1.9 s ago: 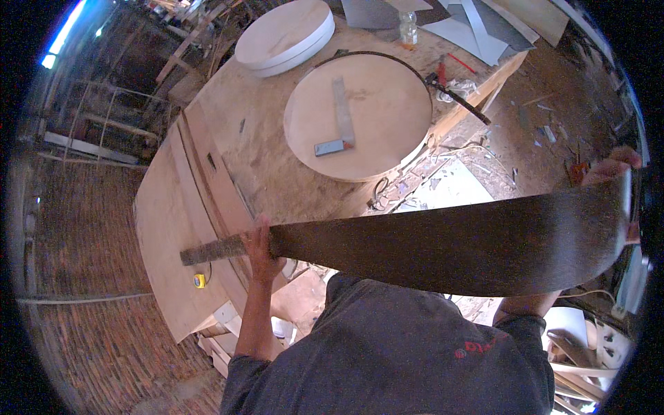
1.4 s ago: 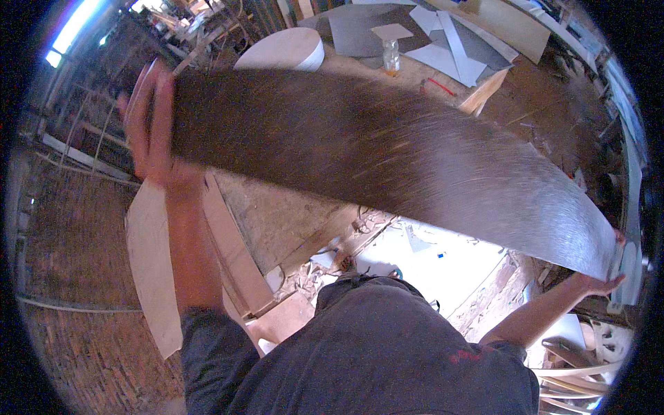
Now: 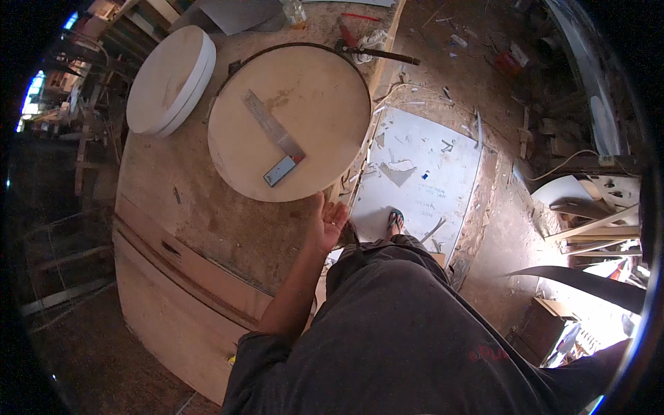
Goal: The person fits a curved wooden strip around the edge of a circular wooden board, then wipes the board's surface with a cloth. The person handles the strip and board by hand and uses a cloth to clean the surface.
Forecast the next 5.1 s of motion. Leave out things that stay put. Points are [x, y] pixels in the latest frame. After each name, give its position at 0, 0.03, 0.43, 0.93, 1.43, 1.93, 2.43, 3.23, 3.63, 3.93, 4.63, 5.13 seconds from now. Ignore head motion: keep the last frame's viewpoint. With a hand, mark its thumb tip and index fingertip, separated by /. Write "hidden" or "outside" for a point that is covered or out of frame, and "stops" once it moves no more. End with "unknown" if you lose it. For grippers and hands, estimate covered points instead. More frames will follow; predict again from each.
long flexible veneer strip, dark brown and white: [591, 285] [587, 284] [569, 312] [564, 256] [556, 259] [568, 206] [524, 134] [182, 115] [378, 205] [356, 280] [313, 281] [346, 247]
large round plywood board: [289, 122] [289, 122] [286, 118] [292, 117] [293, 106] stops
left hand: [320, 197]/[337, 205] [316, 193]/[333, 200] [307, 173]/[324, 173] [307, 174]/[321, 171] [324, 152]/[337, 151] [485, 190]/[478, 161] [463, 233]/[456, 167] [127, 276]/[139, 220] [218, 280]/[226, 262] [225, 328]/[238, 312] [235, 335]/[236, 326] [298, 181]/[291, 181]
right hand: [637, 253]/[634, 250] [638, 254]/[634, 251] [634, 252]/[630, 250] [635, 244]/[631, 243] [632, 243]/[627, 243] [630, 200]/[624, 199] [626, 121]/[619, 122] [556, 37]/[543, 42] [483, 71]/[470, 77] [409, 137]/[404, 133] [375, 153]/[380, 146] [359, 158]/[366, 149]

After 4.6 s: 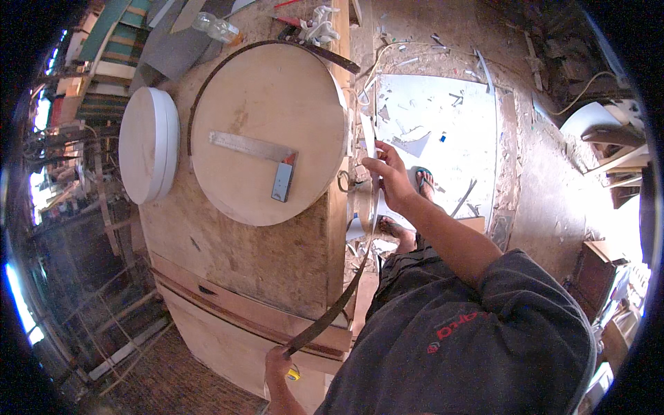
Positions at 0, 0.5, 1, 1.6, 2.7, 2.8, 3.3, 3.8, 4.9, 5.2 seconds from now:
long flexible veneer strip, dark brown and white: [340, 303] [356, 277] [371, 219] [371, 208] [372, 205] [372, 205] [380, 198] [341, 255] [304, 275] [298, 273]
left hand: [286, 356]/[286, 347] [288, 223]/[283, 224] [342, 135]/[330, 130] [336, 137]/[326, 127] [330, 132]/[325, 125] [330, 133]/[326, 125] [365, 135]/[342, 125] [337, 162]/[340, 155] [322, 192]/[333, 188] [309, 193]/[324, 188]
right hand: [365, 161]/[373, 144] [349, 172]/[358, 152] [342, 175]/[350, 148] [340, 173]/[345, 151] [338, 173]/[343, 155] [338, 172]/[343, 155] [353, 182]/[368, 154] [385, 149]/[384, 118] [334, 168]/[336, 154] [354, 177]/[353, 165]

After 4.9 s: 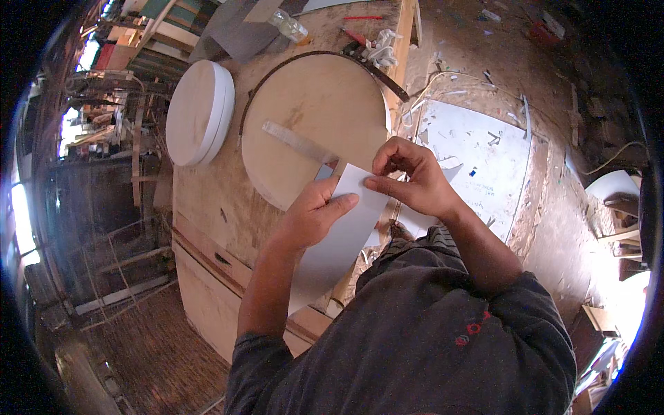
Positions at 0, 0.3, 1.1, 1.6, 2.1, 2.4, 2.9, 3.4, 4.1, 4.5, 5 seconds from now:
long flexible veneer strip, dark brown and white: [326, 259] [321, 258] [328, 260] [361, 266] [370, 264] [370, 242] [375, 230] [383, 221] [383, 210] stops
left hand: [357, 198]/[365, 197] [346, 197]/[358, 195] [359, 207]/[365, 204] [384, 226]/[385, 224] [390, 219]/[392, 218] [387, 189]/[387, 186] [390, 170]/[388, 168] [392, 158]/[381, 165] [377, 154]/[374, 143] stops
right hand: [370, 182]/[374, 171] [383, 192]/[385, 183] [375, 190]/[375, 184] [394, 208]/[397, 202] [403, 204]/[409, 198] [402, 207]/[411, 189] [380, 207]/[393, 180] [372, 194]/[388, 170] [369, 182]/[382, 164] stops

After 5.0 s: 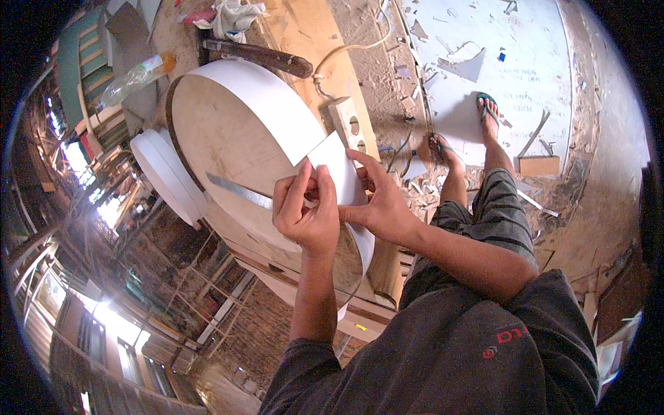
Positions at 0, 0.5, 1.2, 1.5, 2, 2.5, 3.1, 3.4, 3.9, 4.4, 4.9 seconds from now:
long flexible veneer strip, dark brown and white: [365, 254] [365, 253] [366, 256] [366, 256] [367, 257] [366, 259] [367, 260] [367, 260] [366, 262] [366, 262] [361, 272]
left hand: [320, 171]/[309, 160] [319, 171]/[308, 159] [317, 173]/[306, 162] [316, 174]/[305, 163] [315, 175]/[303, 164] [314, 172]/[299, 164] [312, 160]/[299, 164] [313, 158]/[300, 163] [314, 149]/[304, 153] [322, 140]/[296, 146] [248, 205]/[230, 206]

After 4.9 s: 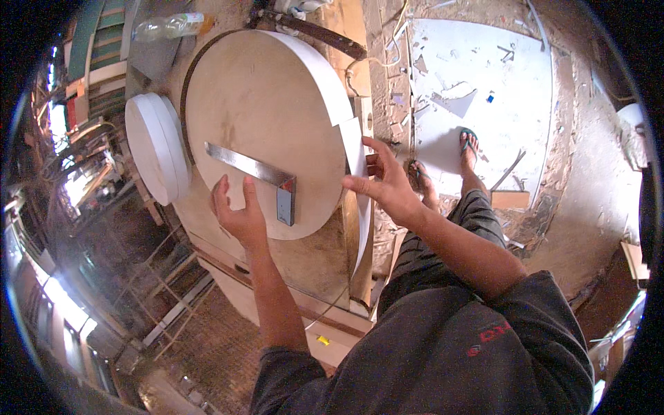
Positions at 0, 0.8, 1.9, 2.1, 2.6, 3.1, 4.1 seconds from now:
long flexible veneer strip, dark brown and white: [359, 257] [313, 285] [313, 266] [316, 264] [318, 260] [317, 259] [331, 264]
large round plywood board: [267, 135] [279, 149] [290, 155] [295, 152] [307, 155] [309, 150] [312, 148]
left hand: [249, 178]/[228, 176] [273, 178]/[246, 170] [256, 225]/[249, 226] [263, 225]/[264, 221] [278, 225]/[284, 223] stops
right hand: [344, 183]/[364, 142] [366, 159]/[377, 133] [358, 185]/[372, 149] [360, 185]/[376, 144] [361, 184]/[374, 151] [365, 176]/[375, 149] [386, 163]/[392, 154]

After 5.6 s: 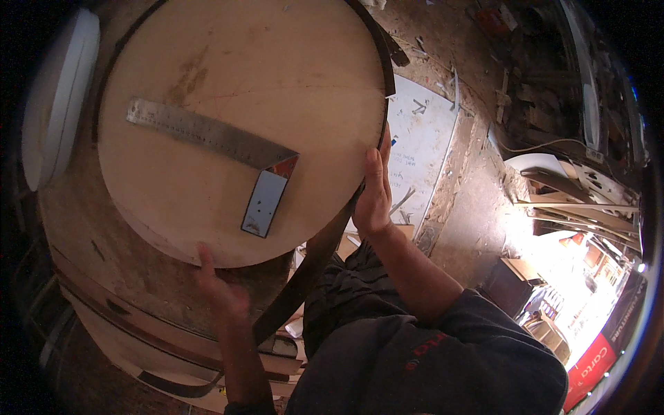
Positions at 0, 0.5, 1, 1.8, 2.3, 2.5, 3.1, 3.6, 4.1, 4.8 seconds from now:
long flexible veneer strip, dark brown and white: [296, 290] [296, 301] [361, 289] [372, 262] [338, 286] [318, 302] stops
large round plywood board: [243, 124] [244, 122] [231, 112] [258, 94] [234, 106] [227, 107] [230, 104] [230, 104] [231, 109] [224, 114]
hammer with dark wooden handle: [392, 50] [392, 50] [392, 50] [392, 50] [392, 50] [392, 50] [392, 50] outside [447, 126] [386, 147]
left hand: [201, 244]/[200, 240] [211, 246]/[206, 239] [206, 244]/[209, 237] [289, 48]/[252, 18] [300, 56]/[260, 22] [306, 55]/[263, 23] [192, 221]/[160, 213] [221, 129]/[178, 117] [285, 38]/[254, 9] [272, 34]/[242, 7]
right hand: [375, 148]/[380, 113] [388, 137]/[383, 97] [389, 127]/[382, 93] [396, 120]/[397, 91] [364, 131]/[377, 91] [385, 131]/[387, 103] [418, 80]/[420, 70] outside/[356, 4] [430, 117]/[426, 122] [370, 135]/[374, 135]

